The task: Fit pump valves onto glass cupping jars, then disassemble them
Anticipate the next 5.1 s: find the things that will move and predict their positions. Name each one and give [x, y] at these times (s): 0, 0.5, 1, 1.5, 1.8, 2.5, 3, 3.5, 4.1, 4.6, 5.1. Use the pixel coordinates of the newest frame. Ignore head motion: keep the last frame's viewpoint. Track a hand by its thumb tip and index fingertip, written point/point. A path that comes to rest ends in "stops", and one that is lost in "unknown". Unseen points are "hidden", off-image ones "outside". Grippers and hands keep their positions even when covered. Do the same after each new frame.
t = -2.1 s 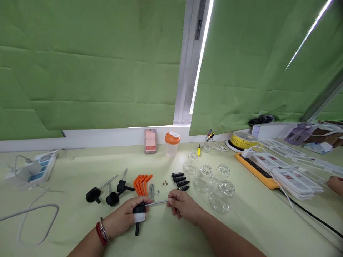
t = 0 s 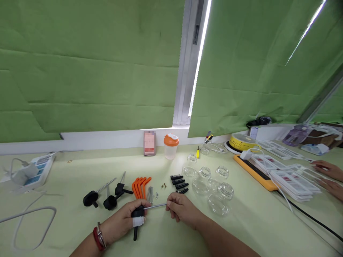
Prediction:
black pump piston with metal rod: [139, 212] [140, 212] [139, 213] [139, 213] [139, 212] [139, 212] [138, 215] [105, 211] [71, 208] [54, 223] [54, 223]
black pump piston with metal rod: [120, 189] [120, 189] [120, 189] [120, 189] [120, 189] [120, 189] [120, 189] [120, 189] [120, 189] [120, 189] [119, 196]
right hand: [167, 202]/[169, 208] [168, 202]/[169, 209] [168, 201]/[169, 209] [168, 201]/[169, 209] [168, 201]/[169, 209] [168, 201]/[169, 208] [168, 201]/[169, 209] [169, 203]/[169, 211] [168, 202]/[169, 210] [168, 202]/[166, 193] [166, 192]/[165, 185]

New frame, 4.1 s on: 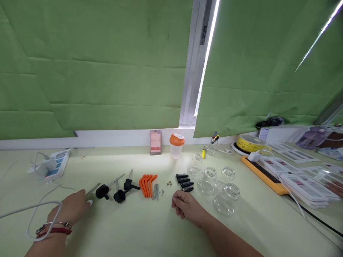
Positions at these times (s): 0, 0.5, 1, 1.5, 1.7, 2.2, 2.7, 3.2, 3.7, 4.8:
black pump piston with metal rod: [86, 198] [73, 209] stops
black pump piston with metal rod: [128, 185] [128, 185] [128, 190] [133, 187] [135, 187] [142, 194] [153, 208] [153, 213] [151, 214] [149, 210]
small brass nut: [170, 185] [170, 185] [170, 185] hidden hidden hidden hidden [176, 202] stops
left hand: [88, 201]/[86, 201] [125, 187]/[124, 176] [126, 194]/[131, 185] [130, 191]/[135, 182] [130, 192]/[137, 181] [131, 205]/[148, 188] [142, 221]/[159, 202] [154, 240]/[162, 205] [157, 219]/[160, 215] [155, 215]/[156, 214]
right hand: [174, 198]/[174, 206] [173, 199]/[171, 190] [171, 189]/[171, 183] [173, 188]/[170, 186] [173, 191]/[170, 188] [175, 200]/[176, 204] [177, 197]/[179, 200] stops

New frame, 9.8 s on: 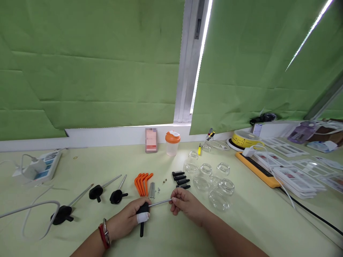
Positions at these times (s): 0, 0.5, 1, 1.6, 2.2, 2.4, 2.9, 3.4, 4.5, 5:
black pump piston with metal rod: [144, 208] [144, 209] [144, 209] [144, 208] [144, 208] [144, 208] [144, 208] [144, 209] [144, 209] [125, 194]
left hand: [150, 214]/[151, 212] [151, 214]/[153, 212] [150, 214]/[152, 212] [150, 214]/[151, 213] [150, 214]/[151, 212] [149, 215]/[151, 213] [150, 215]/[151, 212] [150, 214]/[151, 213] [150, 214]/[152, 212] [130, 193]/[135, 182]

